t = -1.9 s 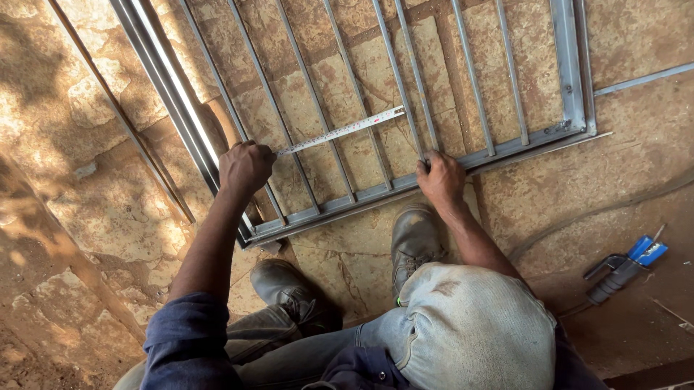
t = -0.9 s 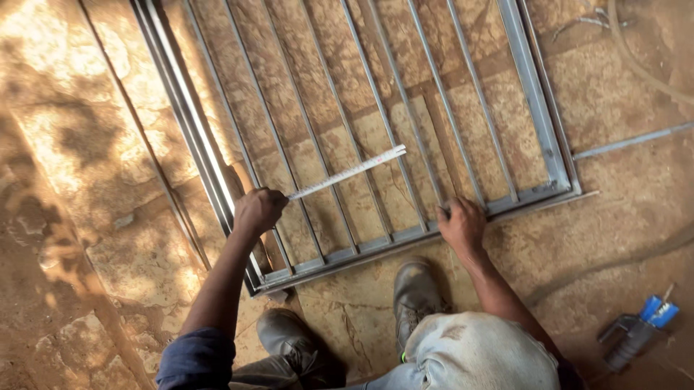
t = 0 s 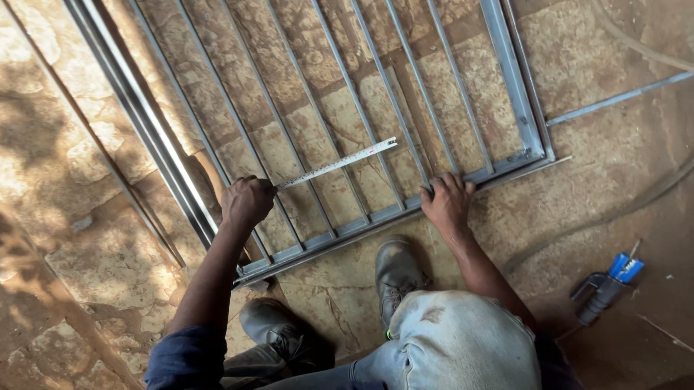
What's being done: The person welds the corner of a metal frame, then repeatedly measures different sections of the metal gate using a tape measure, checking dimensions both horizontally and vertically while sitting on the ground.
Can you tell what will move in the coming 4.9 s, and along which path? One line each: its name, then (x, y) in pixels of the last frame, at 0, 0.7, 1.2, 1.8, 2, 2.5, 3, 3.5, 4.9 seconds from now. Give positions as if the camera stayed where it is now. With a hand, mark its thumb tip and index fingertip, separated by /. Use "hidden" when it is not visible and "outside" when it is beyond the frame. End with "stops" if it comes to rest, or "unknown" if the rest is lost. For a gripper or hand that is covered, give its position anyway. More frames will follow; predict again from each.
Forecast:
tape measure with white blade: (323, 170) (336, 163) (336, 165) (338, 163) (340, 157) (342, 164) (340, 165) (350, 162) (369, 160)
thin steel bar: (390, 92) (402, 102) (401, 105) (404, 105) (390, 97) stops
thin steel bar: (423, 87) (423, 87) (423, 87) (423, 87) (442, 104) (404, 53) (400, 48) (415, 61) (438, 103)
left hand: (274, 187)/(270, 191) (286, 183)/(281, 194) (288, 185)/(282, 192) (285, 183)/(285, 187) (287, 184)/(287, 187) (292, 189)/(290, 190) (292, 192)/(290, 195) (296, 185)/(296, 188) (312, 179)/(311, 183)
right hand: (422, 188)/(431, 182) (427, 181)/(434, 178) (427, 182)/(434, 179) (429, 180)/(441, 173) (446, 175)/(461, 163) (455, 169)/(456, 168) (455, 165)/(459, 161) (458, 169)/(461, 170) (459, 171)/(464, 167)

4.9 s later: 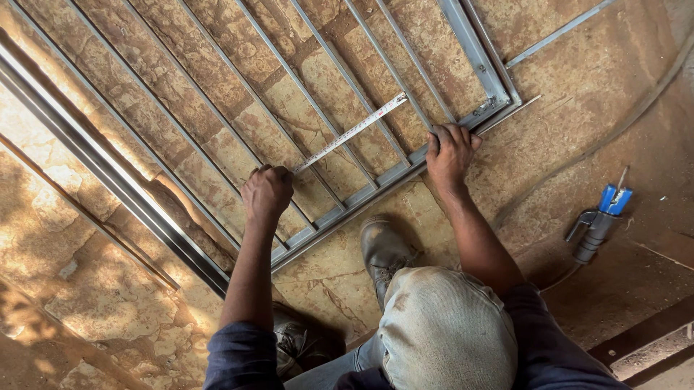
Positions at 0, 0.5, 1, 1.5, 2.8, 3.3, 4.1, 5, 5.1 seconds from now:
tape measure with white blade: (338, 142) (341, 140) (344, 131) (358, 121) (358, 84) (260, 212) (276, 220) (278, 217) (279, 213)
thin steel bar: (416, 62) (416, 62) (406, 43) (408, 41) (427, 66) stops
left hand: (286, 174)/(286, 179) (288, 175)/(288, 180) (296, 168)/(294, 170) (306, 156)/(304, 159) (345, 133)/(337, 132) (301, 213)/(307, 207) (254, 281)/(249, 286) (253, 276)/(254, 282) (253, 276)/(254, 282)
right hand: (429, 132)/(434, 127) (429, 129)/(434, 123) (442, 113)/(450, 107) (448, 111)/(452, 108) (368, 163)/(383, 120) (321, 219)/(300, 204) (336, 195)/(314, 191) (332, 194)/(315, 191) (335, 190)/(320, 186)

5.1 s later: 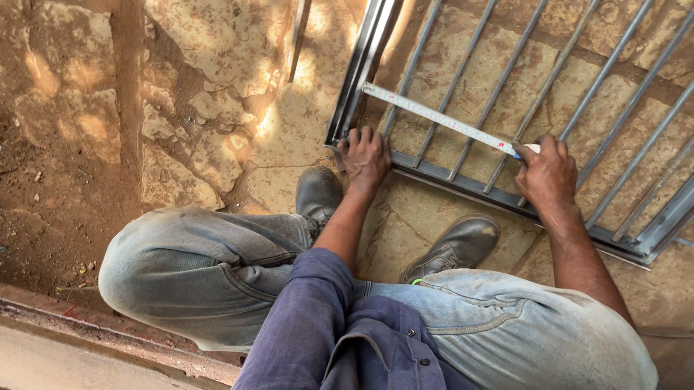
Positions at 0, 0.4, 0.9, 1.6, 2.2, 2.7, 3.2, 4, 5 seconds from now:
tape measure with white blade: (453, 125) (506, 140) (490, 140) (492, 141) (515, 156) (507, 153) (508, 155) (556, 170) (544, 169)
left hand: (386, 138)/(377, 141) (433, 156)/(417, 143) (427, 152)/(415, 153) (425, 149)/(413, 152) (459, 168)/(443, 159) (447, 159)/(434, 161) (446, 163)/(433, 166) (490, 181)/(471, 171) (480, 170)/(463, 174)
right hand: (522, 166)/(518, 149) (570, 180)/(566, 164) (566, 181)/(552, 161) (564, 179)/(552, 162) (586, 203)/(577, 180) (580, 202)/(568, 179) (581, 201)/(568, 180) (630, 212)/(620, 194) (617, 210)/(603, 193)

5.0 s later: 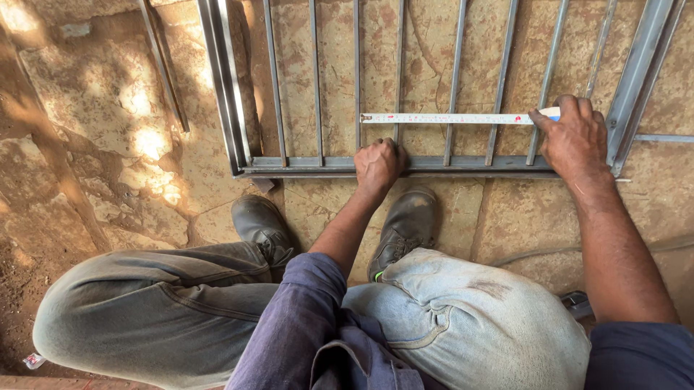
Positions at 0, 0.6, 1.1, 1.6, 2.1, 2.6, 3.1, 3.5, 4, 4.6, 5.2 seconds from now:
tape measure with white blade: (466, 118) (466, 121) (429, 67) (392, 37) (360, 70) (365, 115) (367, 118) (373, 120) (372, 116) (369, 114) (387, 109)
thin steel bar: (501, 82) (501, 82) (501, 82) (501, 82) (501, 82) (501, 82) (501, 82) (501, 82) (501, 82) (501, 82) (520, 69)
left hand: (401, 147)/(390, 157) (405, 148)/(393, 157) (457, 115)/(458, 107) (354, 90)/(353, 92) (285, 93)/(281, 92) (298, 106)/(293, 106) (305, 114)/(298, 116) (313, 115)/(304, 113) (309, 112)/(299, 116) (306, 111)/(300, 113) (326, 109)/(316, 112)
right hand: (552, 132)/(532, 120) (549, 135)/(531, 122) (507, 117)/(509, 99) (476, 139)/(491, 133) (472, 141)/(481, 142) (469, 140)/(480, 134) (462, 141)/(471, 133) (461, 141)/(469, 134) (461, 137)/(469, 129) (482, 131)/(501, 119) (500, 138)/(511, 136)

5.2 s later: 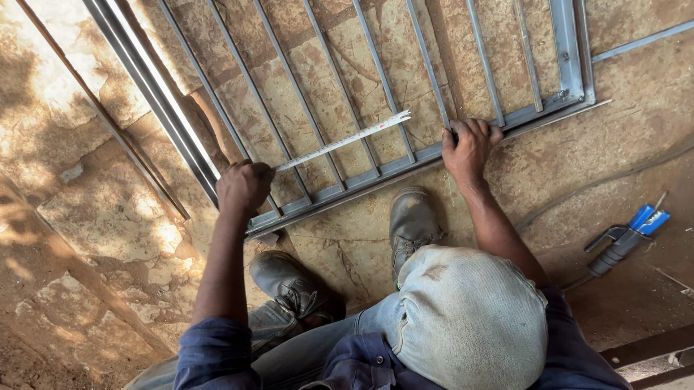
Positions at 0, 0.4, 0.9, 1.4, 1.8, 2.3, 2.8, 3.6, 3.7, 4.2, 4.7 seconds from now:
tape measure with white blade: (330, 147) (359, 144) (357, 146) (356, 144) (383, 128) (372, 126) (387, 126) (380, 125) (379, 127) (379, 125) (423, 89)
thin steel bar: (429, 67) (431, 71) (427, 73) (425, 73) (430, 19) stops
thin steel bar: (485, 63) (485, 63) (485, 63) (485, 63) (470, 53) outside (451, 10) (456, 32) (454, 33) (453, 31) (470, 24)
thin steel bar: (528, 55) (528, 55) (528, 55) (528, 55) (528, 55) (528, 55) (528, 55) (528, 55) (528, 55) (528, 55) outside
left hand: (275, 170)/(270, 175) (301, 165)/(296, 169) (302, 165)/(296, 169) (295, 166)/(294, 168) (322, 150)/(315, 162) (319, 148)/(311, 155) (331, 146)/(324, 148) (323, 146)/(318, 148) (322, 147)/(319, 150) (323, 149)/(319, 152) (359, 114)/(354, 120)
right hand: (444, 131)/(453, 125) (443, 130)/(451, 125) (442, 130)/(449, 126) (443, 129)/(455, 119) (482, 117)/(489, 113) (475, 111)/(479, 109) (475, 113)/(482, 109) (469, 109)/(476, 109) (468, 108)/(475, 108) (467, 107)/(475, 107) (511, 84)/(531, 68)

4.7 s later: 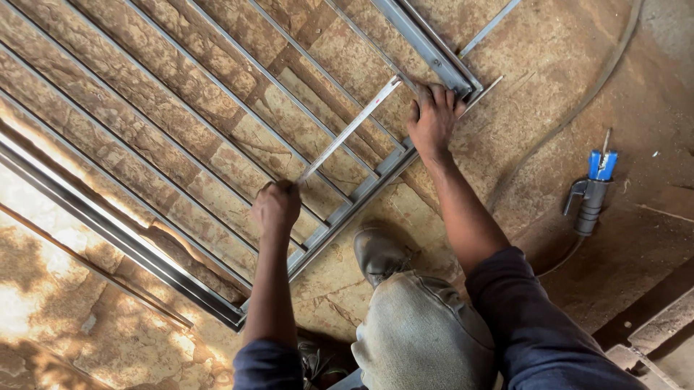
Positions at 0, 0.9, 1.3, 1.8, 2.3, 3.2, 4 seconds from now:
tape measure with white blade: (338, 141) (336, 138) (337, 137) (358, 114) (361, 112) hidden hidden
blue and black welding electrode holder: (594, 193) (594, 193) (594, 193) (594, 193) (594, 193) (607, 186) (570, 220)
thin steel bar: (349, 75) (373, 54) (374, 55) hidden hidden hidden hidden
thin steel bar: (372, 46) (381, 53) (384, 53) (381, 48) (380, 44) (382, 64) (382, 64)
left hand: (291, 185)/(292, 190) (284, 183)/(288, 183) (287, 184)/(289, 185) (307, 157)/(308, 166) (310, 158)/(311, 159) (163, 163)/(135, 157) (432, 226)/(422, 192)
right hand: (413, 103)/(420, 85) (409, 98)/(416, 94) (410, 99)/(416, 93) (409, 102)/(417, 95) (408, 101)/(415, 93) (608, 166)/(638, 173) (559, 213)/(597, 212)

